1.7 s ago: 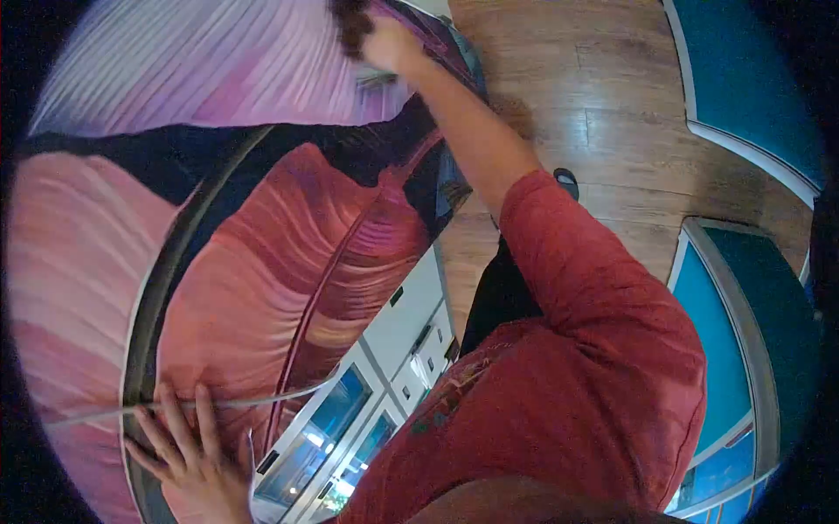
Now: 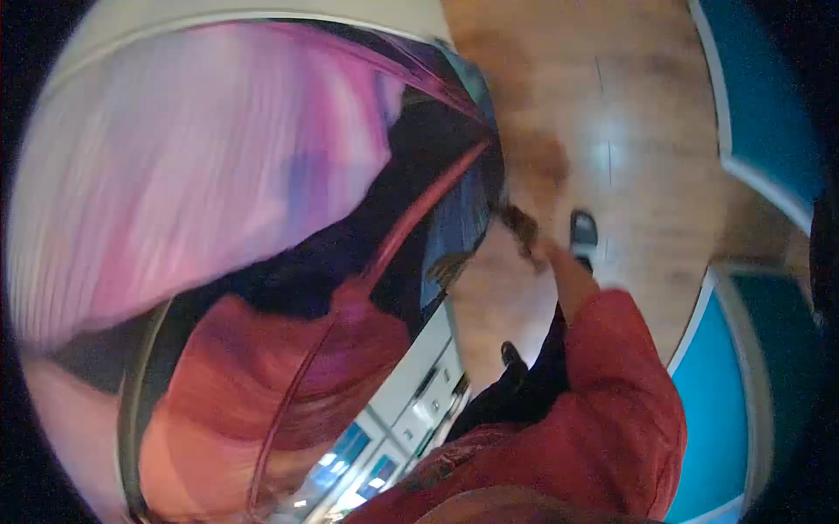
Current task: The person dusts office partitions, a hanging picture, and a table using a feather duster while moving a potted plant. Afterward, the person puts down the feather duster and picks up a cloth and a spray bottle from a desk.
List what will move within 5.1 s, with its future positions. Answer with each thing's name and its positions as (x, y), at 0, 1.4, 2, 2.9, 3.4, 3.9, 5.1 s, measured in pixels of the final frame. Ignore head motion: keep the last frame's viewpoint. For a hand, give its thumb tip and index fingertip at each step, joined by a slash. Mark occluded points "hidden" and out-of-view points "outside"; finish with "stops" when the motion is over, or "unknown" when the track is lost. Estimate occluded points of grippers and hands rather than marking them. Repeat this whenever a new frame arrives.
brown feather duster: (520, 228) outside outside outside (456, 507) (446, 493) (455, 496)
left hand: outside/(137, 522) outside outside outside outside (535, 502)/(538, 500) (487, 514)/(488, 512)
right hand: (536, 249)/(537, 245) outside outside outside (462, 508)/(461, 504) (455, 494)/(453, 491) (462, 498)/(462, 496)

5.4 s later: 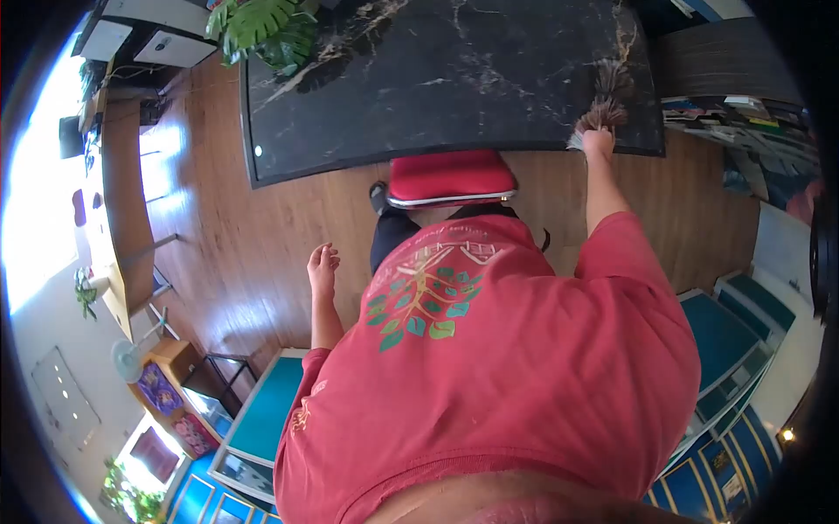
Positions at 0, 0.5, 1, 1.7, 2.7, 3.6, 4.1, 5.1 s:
brown feather duster: (604, 102) (357, 100) (350, 111) outside (606, 53) (307, 124) outside (480, 90)
potted monstera plant: (273, 29) (273, 29) (273, 29) (273, 29) (285, 6) hidden hidden hidden
left hand: (324, 245)/(328, 241) (264, 167)/(257, 157) (299, 154)/(284, 135) (397, 115)/(352, 82) (317, 35)/(284, 38) unknown
right hand: (576, 123)/(585, 125) (391, 144)/(399, 137) (395, 144)/(400, 122) (543, 37)/(551, 30) (586, 55)/(591, 59) (343, 150)/(345, 124) (365, 12)/(382, 16) (521, 124)/(525, 104)

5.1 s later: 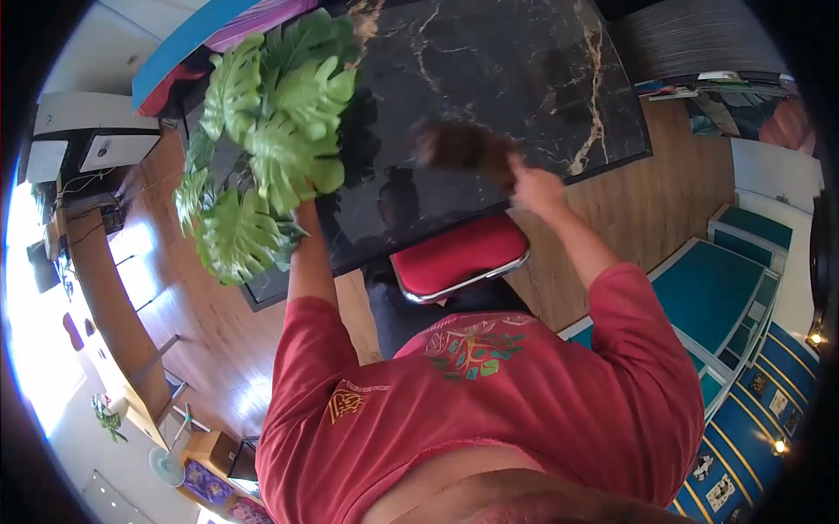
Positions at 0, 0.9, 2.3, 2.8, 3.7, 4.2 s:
brown feather duster: (469, 151) (601, 226) (342, 490) (257, 478) (214, 489) (193, 487)
right hand: (522, 180)/(521, 155) (610, 265)/(610, 263) (317, 489)/(304, 490) (229, 473)/(231, 470) (189, 482)/(195, 481) (174, 482)/(180, 481)

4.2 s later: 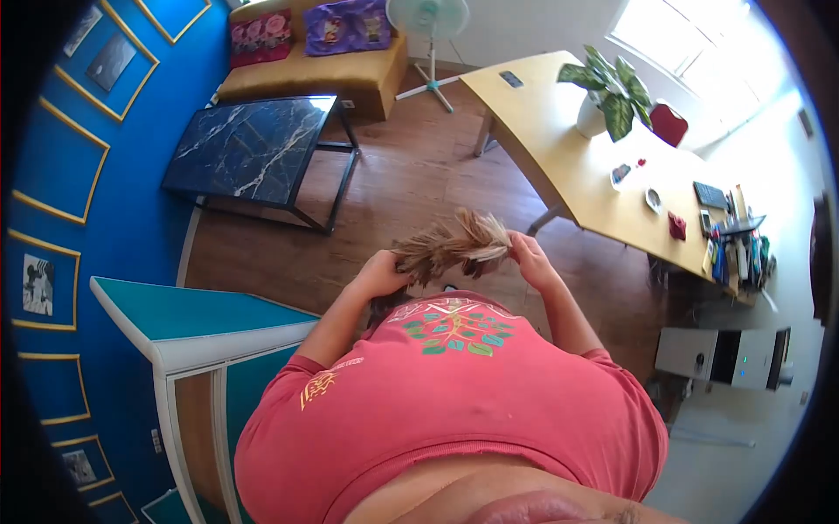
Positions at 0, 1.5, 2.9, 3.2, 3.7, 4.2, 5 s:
brown feather duster: (446, 249) (469, 84) (524, 153) (545, 203) (619, 274) (664, 317) (749, 301)
left hand: (411, 276)/(413, 258) (462, 51)/(466, 50) (540, 117)/(542, 124) (589, 173)/(587, 180) (659, 247)/(657, 251) (694, 276)/(691, 277) (711, 221)/(709, 225)
right hand: (511, 233)/(490, 236) (483, 90)/(489, 94) (398, 218)/(404, 215) (523, 201)/(512, 205) (603, 295)/(587, 298) (667, 356)/(656, 354) (750, 321)/(747, 315)

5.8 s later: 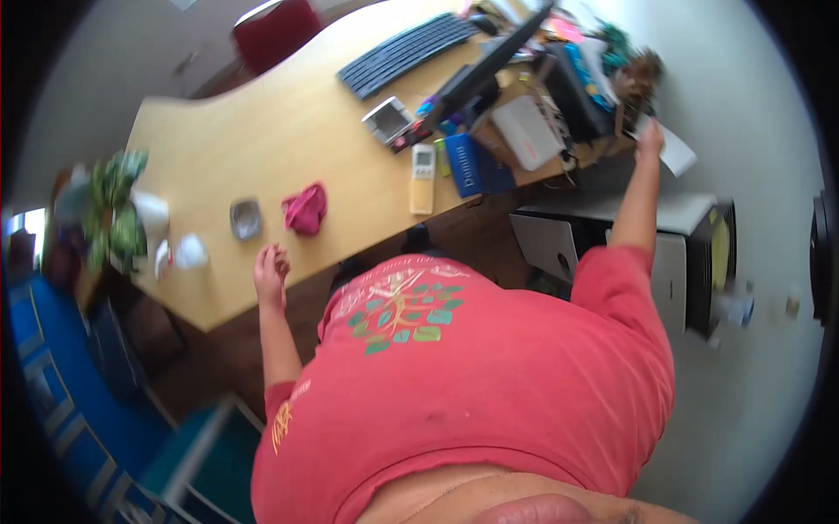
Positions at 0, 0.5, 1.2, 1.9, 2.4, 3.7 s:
dark pink cloth: (305, 210) (305, 210) (289, 230) (200, 391) (168, 426) (69, 336)
white spray bottle with red nozzle: (184, 253) (184, 253) (184, 253) (183, 252) (174, 319) (68, 326)
left hand: (270, 250)/(276, 245) (255, 298)/(261, 296) (234, 282)/(223, 263) (198, 398)/(198, 400) (166, 429)/(167, 433) (64, 332)/(65, 329)
right hand: (653, 119)/(646, 119) (527, 108)/(528, 103) (289, 247)/(289, 237) (174, 270)/(176, 255) (155, 323)/(160, 319) (65, 334)/(63, 329)

